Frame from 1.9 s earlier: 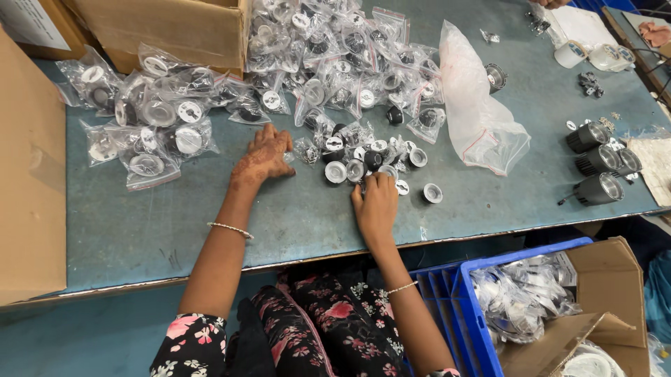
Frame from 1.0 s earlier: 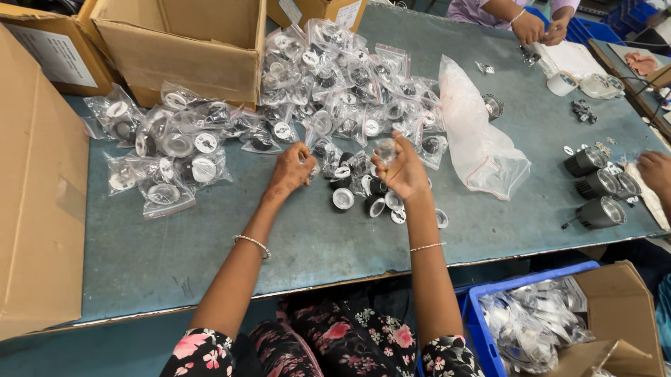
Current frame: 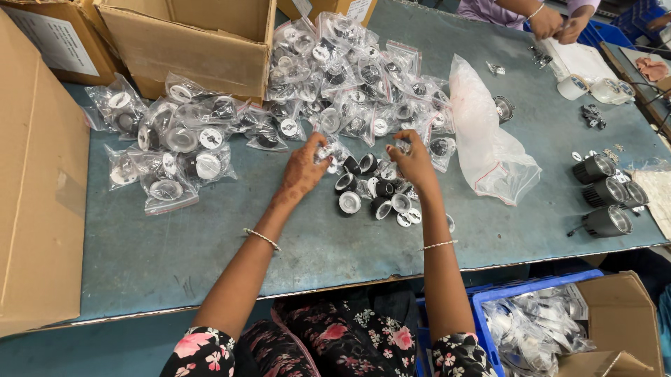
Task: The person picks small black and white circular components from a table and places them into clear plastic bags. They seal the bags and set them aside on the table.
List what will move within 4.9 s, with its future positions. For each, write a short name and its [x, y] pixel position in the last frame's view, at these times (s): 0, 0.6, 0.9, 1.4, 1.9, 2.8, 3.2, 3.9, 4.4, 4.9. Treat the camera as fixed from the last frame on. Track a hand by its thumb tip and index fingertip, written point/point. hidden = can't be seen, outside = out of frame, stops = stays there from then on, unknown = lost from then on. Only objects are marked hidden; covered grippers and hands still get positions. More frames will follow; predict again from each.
bunch of small clear hardware packets: [402, 148] [406, 153] [417, 163] [388, 156] [434, 171] [445, 169] [410, 168] [486, 240] [469, 263] [455, 254]
left hand: [331, 159]/[324, 147] [348, 163]/[357, 152] [369, 190]/[375, 180] [366, 177]/[366, 174] [387, 164]/[387, 150] [405, 153]/[401, 145] [418, 151]/[406, 151] [409, 190]/[410, 192] [435, 195]/[429, 177] [425, 181]/[429, 188]
right hand: [390, 151]/[397, 142] [391, 158]/[393, 153] [405, 167]/[404, 163] [379, 164]/[386, 153] [432, 184]/[429, 169] [435, 174]/[436, 174] [411, 180]/[418, 174] [510, 227]/[496, 226] [494, 258]/[482, 253] [483, 250]/[466, 251]

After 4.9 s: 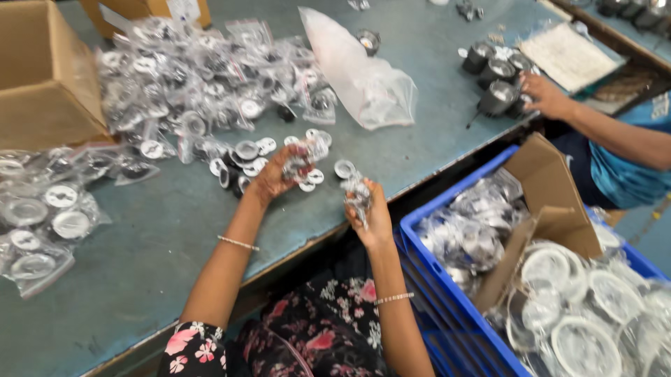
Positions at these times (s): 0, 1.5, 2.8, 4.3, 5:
bunch of small clear hardware packets: [358, 197] [273, 156] [391, 32] hidden hidden
black round lens holder cup: [344, 169] [344, 169] [344, 169] [344, 169] [312, 162]
left hand: [295, 144]/[308, 149] [262, 145]/[295, 130] [340, 199]/[342, 203] outside outside
right hand: [370, 182]/[356, 190] [267, 168]/[274, 147] outside/[402, 15] [362, 154]/[359, 155] [312, 169]/[319, 152]

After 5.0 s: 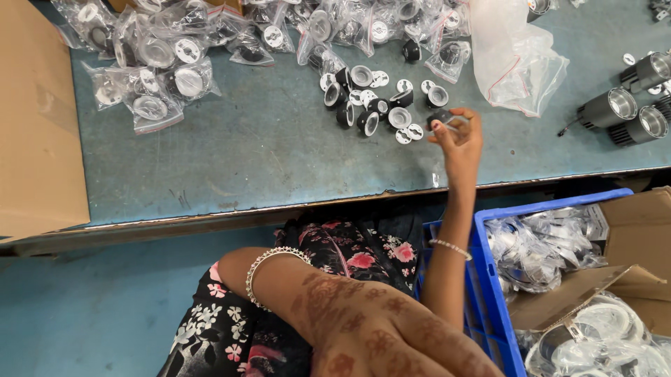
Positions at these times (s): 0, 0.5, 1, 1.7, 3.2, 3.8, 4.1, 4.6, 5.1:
black round lens holder cup: [439, 119] [327, 145] [326, 134] [332, 140] [346, 132] [346, 100] [352, 94] [403, 72] [399, 71]
black round lens holder cup: [360, 78] [360, 78] [360, 78] [360, 78] [360, 78] [360, 78] [360, 78] [360, 78] [357, 53]
clear round plastic lens: hidden hidden hidden hidden hidden [339, 97] [338, 98] [323, 83] [307, 81]
left hand: outside outside outside outside/[607, 350] [335, 126]/[338, 129] [336, 95]/[342, 108] [332, 90]/[343, 104] [341, 90]/[333, 73] [332, 72]/[330, 67]
right hand: [432, 126]/[449, 110] [314, 148]/[323, 130] [313, 139]/[330, 131] [320, 143]/[334, 134] [337, 143]/[340, 117] [330, 113]/[335, 78] [344, 110]/[346, 77] [390, 74]/[402, 56] [351, 74]/[354, 40]

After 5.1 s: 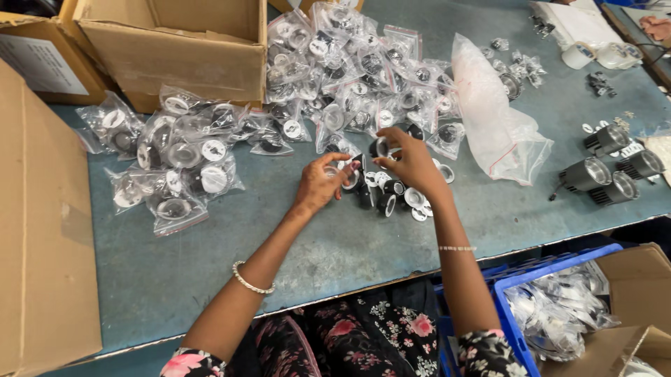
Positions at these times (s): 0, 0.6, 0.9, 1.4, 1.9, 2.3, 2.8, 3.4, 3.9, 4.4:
black round lens holder cup: [381, 149] [358, 174] [360, 173] [361, 169] [359, 172] [361, 176] [363, 176] [354, 175] [356, 178] [359, 182]
clear round plastic lens: [331, 174] [338, 178] [337, 180] [336, 179] [334, 182] [340, 178] [343, 179] [332, 169] [326, 163] [331, 159]
clear round plastic lens: [384, 148] [365, 175] [366, 173] [367, 171] [365, 173] [368, 178] [371, 178] [406, 175] [334, 153] [351, 150]
left hand: [358, 167]/[351, 159] [358, 170]/[359, 166] [355, 168]/[360, 162] [354, 163]/[359, 162] [351, 162]/[358, 163] [363, 183]/[366, 172] [364, 186]/[368, 175] [356, 182]/[350, 167] [313, 138]/[336, 147] [341, 152]/[342, 145]
right hand: [374, 166]/[376, 137] [361, 190]/[360, 156] [365, 187]/[366, 155] [358, 186]/[371, 156] [361, 189]/[371, 161] [367, 198]/[372, 168] [370, 202]/[377, 171] [413, 181]/[410, 168] [350, 156]/[355, 132] [362, 161]/[369, 141]

